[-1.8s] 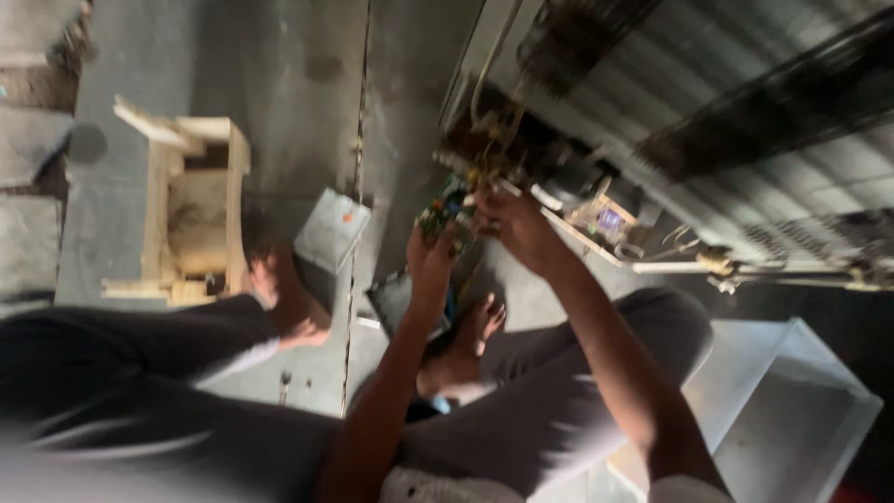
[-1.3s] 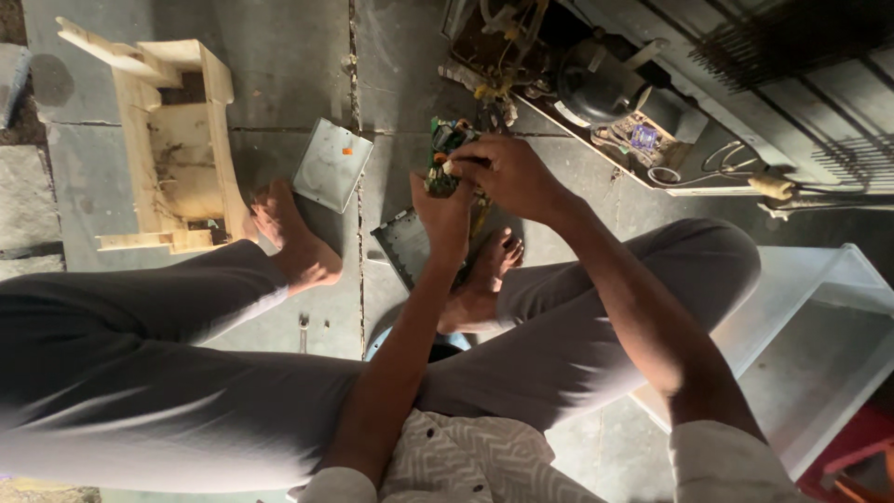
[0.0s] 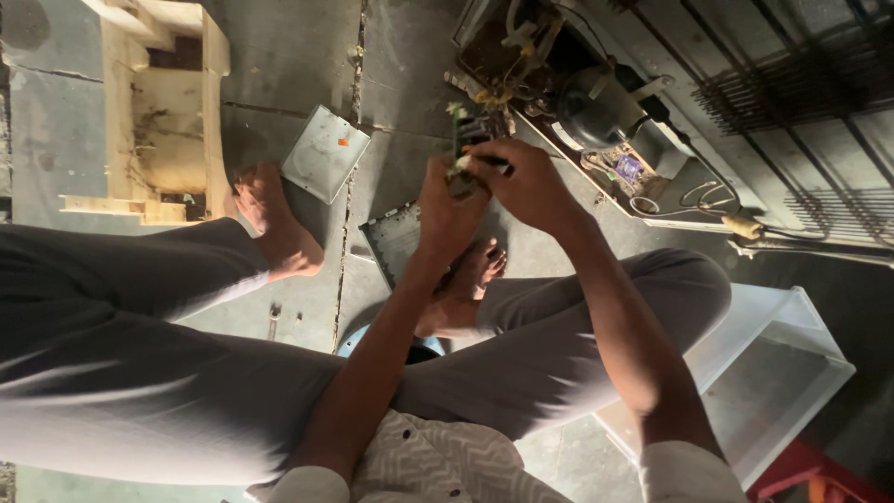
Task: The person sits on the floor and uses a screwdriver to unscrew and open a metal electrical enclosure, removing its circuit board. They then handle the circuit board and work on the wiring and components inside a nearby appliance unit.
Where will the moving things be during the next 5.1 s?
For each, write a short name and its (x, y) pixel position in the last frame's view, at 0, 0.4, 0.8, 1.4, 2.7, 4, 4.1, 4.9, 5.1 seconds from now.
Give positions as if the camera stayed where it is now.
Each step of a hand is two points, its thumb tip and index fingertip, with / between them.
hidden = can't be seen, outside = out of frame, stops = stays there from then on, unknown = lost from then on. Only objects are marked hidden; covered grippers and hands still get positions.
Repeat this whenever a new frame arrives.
green circuit board: (469, 140) (481, 136) (488, 139) (485, 144) (456, 149) (417, 153) (415, 151) (464, 158) (468, 163)
dark cable with white plug: (462, 163) (488, 144) (488, 156) (490, 166) (451, 156) (394, 144) (392, 142) hidden hidden
left hand: (484, 183)/(460, 163) (475, 168)/(459, 132) (489, 179)/(477, 125) (491, 186)/(476, 140) (457, 166)/(442, 137) (385, 141)/(392, 135) (383, 140)/(390, 135) (433, 159)/(434, 144) (439, 166)/(451, 160)
right hand: (471, 167)/(469, 153) (497, 147)/(494, 134) (498, 161)/(495, 147) (499, 170)/(496, 160) (483, 172)/(457, 148) (459, 178)/(479, 130) (448, 179)/(462, 151) (518, 180)/(521, 198) (519, 181)/(517, 190)

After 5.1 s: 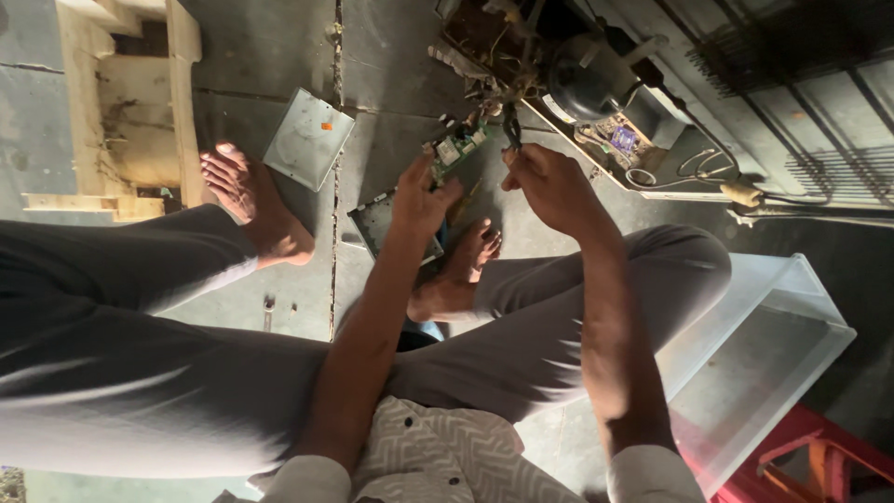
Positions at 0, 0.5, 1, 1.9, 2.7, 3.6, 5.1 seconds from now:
green circuit board: (458, 142) (461, 121) (470, 102) (449, 105) (433, 140) (430, 146) (463, 146)
black wire with small white connector: (511, 148) (527, 133) (556, 116) (544, 113) (502, 139) (490, 160) (485, 120)
left hand: (428, 146)/(441, 140) (437, 149)/(450, 178) (429, 84)/(451, 83) (424, 100)/(428, 104) (457, 173)/(427, 142) (447, 172)/(447, 153) (467, 168)/(457, 123)
right hand: (511, 158)/(509, 167) (542, 128)/(523, 138) (593, 96)/(564, 102) (565, 96)/(533, 116) (513, 143)/(499, 133) (514, 171)/(491, 157) (487, 122)/(490, 117)

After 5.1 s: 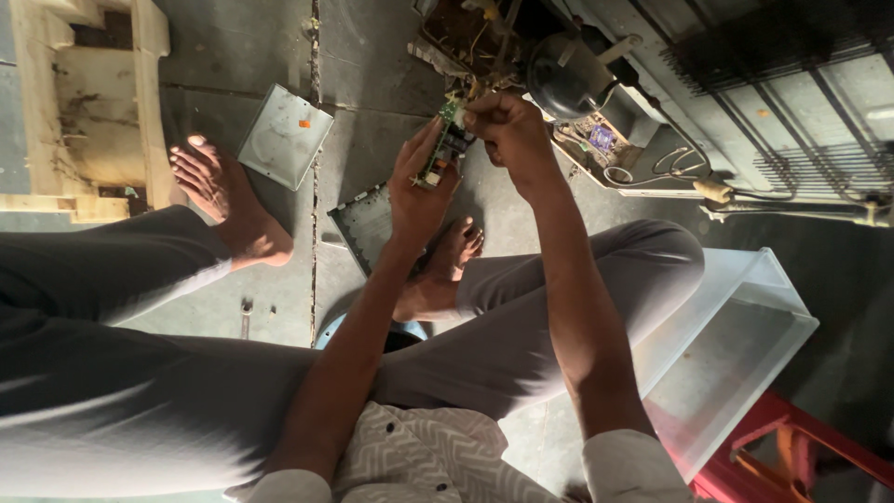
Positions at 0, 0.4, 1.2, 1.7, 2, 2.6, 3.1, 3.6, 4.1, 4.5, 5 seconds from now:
green circuit board: (444, 144) (450, 142) (424, 133) (402, 140) (408, 139) (410, 141) (412, 142) (408, 115) (405, 128) (401, 136) (421, 145)
dark cable with white plug: hidden hidden hidden (373, 149) (375, 149) (370, 129) (367, 138) (379, 137) (377, 139) (366, 138) (379, 131)
black wire with small white connector: (465, 117) (477, 111) (478, 100) (463, 116) (454, 140) (449, 152) (447, 154) (425, 154) (419, 157) (432, 140) (452, 136)
left hand: (448, 166)/(438, 121) (451, 170)/(447, 125) (403, 140)/(411, 128) (421, 142)/(411, 134) (412, 146)/(417, 146) (395, 126)/(405, 129) (389, 127)/(397, 126) (403, 116)/(410, 127) (385, 115)/(404, 120) (389, 114)/(394, 119) (414, 126)/(420, 126)
right hand: (467, 120)/(470, 115) (483, 114)/(483, 105) (481, 102)/(485, 91) (467, 116)/(466, 96) (456, 139)/(452, 125) (459, 168)/(455, 171) (453, 164)/(451, 162) (435, 154)/(429, 143) (432, 162)/(423, 159) (433, 149)/(430, 129) (466, 141)/(468, 142)

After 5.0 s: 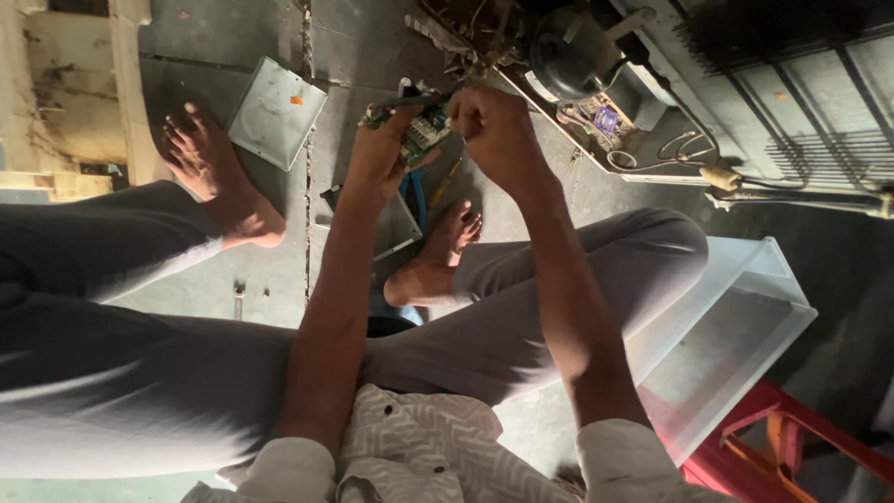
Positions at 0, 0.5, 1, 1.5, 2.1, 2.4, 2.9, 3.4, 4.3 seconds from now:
green circuit board: (419, 126) (426, 133) (422, 132) (420, 131) (418, 131) (417, 123) (412, 107) (404, 106) (406, 99)
black wire with small white connector: (451, 117) (458, 127) (451, 129) (447, 131) (442, 131) (444, 127) (438, 112) (428, 112) (434, 96)
left hand: (411, 106)/(418, 106) (424, 113)/(426, 111) (422, 110)/(426, 112) (421, 108)/(426, 109) (414, 110)/(424, 109) (399, 97)/(414, 99) (392, 87)/(410, 91) (387, 89)/(404, 94) (401, 84)/(411, 83)
right hand: (466, 123)/(467, 123) (483, 131)/(482, 130) (474, 131)/(477, 132) (469, 129)/(468, 130) (464, 131)/(452, 129) (465, 122)/(454, 116) (448, 109)/(437, 93) (446, 139)/(421, 103) (451, 113)/(433, 84)

